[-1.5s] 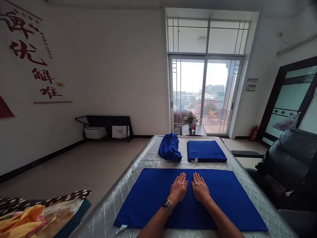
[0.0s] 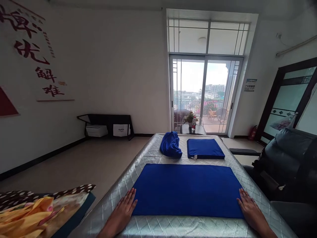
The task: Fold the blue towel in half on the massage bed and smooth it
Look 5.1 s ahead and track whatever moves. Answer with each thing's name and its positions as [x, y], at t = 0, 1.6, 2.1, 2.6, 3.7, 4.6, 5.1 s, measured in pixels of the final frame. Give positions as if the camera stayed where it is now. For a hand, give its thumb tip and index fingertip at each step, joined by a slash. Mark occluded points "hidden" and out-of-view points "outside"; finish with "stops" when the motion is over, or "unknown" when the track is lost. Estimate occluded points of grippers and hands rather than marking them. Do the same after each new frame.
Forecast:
left hand: [133, 202]/[137, 191] [137, 195]/[142, 185] [187, 170]/[188, 165] [188, 171]/[188, 166] [151, 169]/[153, 163] [189, 172]/[189, 166] [148, 172]/[150, 167]
right hand: [237, 202]/[236, 192] [236, 192]/[236, 184] [190, 171]/[190, 165] [189, 171]/[188, 166] [225, 171]/[226, 166] [189, 172]/[189, 166] [227, 174]/[228, 169]

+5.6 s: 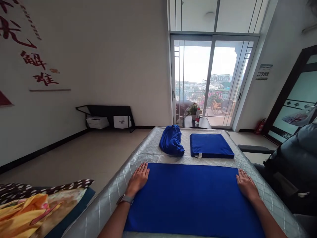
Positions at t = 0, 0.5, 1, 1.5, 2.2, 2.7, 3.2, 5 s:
left hand: [146, 172]/[148, 165] [188, 181]/[189, 172] [191, 187]/[192, 177] [129, 204]/[137, 194] [194, 216]/[194, 199] [124, 219]/[131, 204] [151, 206]/[152, 189] [156, 185]/[154, 175]
right hand: [239, 178]/[240, 171] [199, 183]/[198, 173] [196, 187]/[196, 176] [254, 204]/[251, 193] [194, 211]/[194, 195] [254, 220]/[250, 205] [244, 207]/[242, 194] [232, 189]/[230, 179]

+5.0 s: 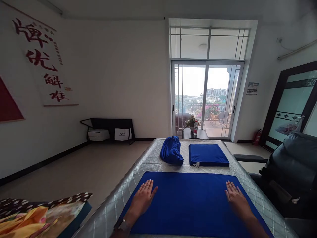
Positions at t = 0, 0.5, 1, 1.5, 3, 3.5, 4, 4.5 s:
left hand: [158, 190]/[155, 182] [191, 187]/[189, 178] [175, 188]/[175, 179] [146, 186]/[146, 178] [151, 180]/[153, 173] stops
right hand: [226, 193]/[225, 185] [191, 188]/[190, 178] [203, 187]/[205, 180] [231, 187]/[231, 181] [231, 184]/[230, 176] stops

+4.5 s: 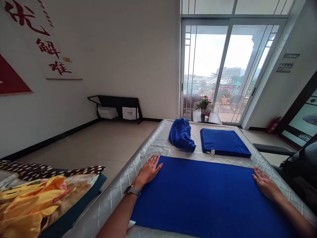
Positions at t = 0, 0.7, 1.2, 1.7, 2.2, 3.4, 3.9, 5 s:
left hand: [161, 165]/[159, 156] [194, 167]/[196, 158] [205, 172]/[206, 163] [207, 173]/[205, 163] [204, 172]/[206, 163] [156, 163]/[158, 156] [169, 164]/[171, 155] [163, 190]/[165, 178]
right hand: [254, 177]/[252, 169] [203, 171]/[203, 162] [205, 173]/[204, 162] [206, 173]/[205, 163] [206, 173]/[204, 163] [256, 178]/[256, 171] [247, 177]/[247, 167] [253, 207]/[250, 192]

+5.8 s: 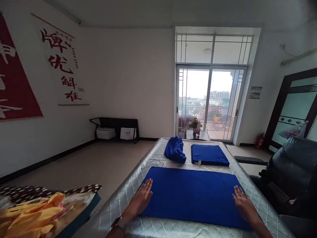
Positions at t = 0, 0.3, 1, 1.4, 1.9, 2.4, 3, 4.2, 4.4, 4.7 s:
left hand: [152, 191]/[154, 181] [186, 178]/[188, 170] [190, 178]/[191, 171] [157, 173]/[158, 167] [155, 173]/[157, 167] [183, 162]/[187, 153] [192, 176]/[193, 170] [151, 172]/[152, 166] [153, 164]/[154, 156] [183, 166]/[185, 159]
right hand: [234, 198]/[232, 189] [197, 177]/[197, 170] [193, 176]/[194, 171] [230, 181]/[231, 176] [233, 181]/[234, 176] [203, 163]/[202, 157] [192, 176]/[192, 170] [233, 182]/[233, 176] [233, 173]/[233, 168] [200, 169]/[199, 163]

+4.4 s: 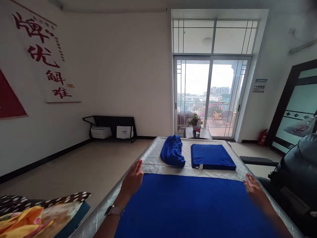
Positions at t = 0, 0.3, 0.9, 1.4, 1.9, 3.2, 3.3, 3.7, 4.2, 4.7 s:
left hand: [143, 172]/[145, 161] [181, 176]/[183, 166] [192, 188]/[192, 178] [162, 198]/[160, 185] [144, 194]/[141, 183] [193, 218]/[194, 201] [188, 221]/[189, 203] outside/[130, 225] [135, 221]/[135, 204] [193, 201]/[191, 188]
right hand: [243, 181]/[242, 173] [203, 180]/[201, 170] [193, 189]/[192, 179] unknown

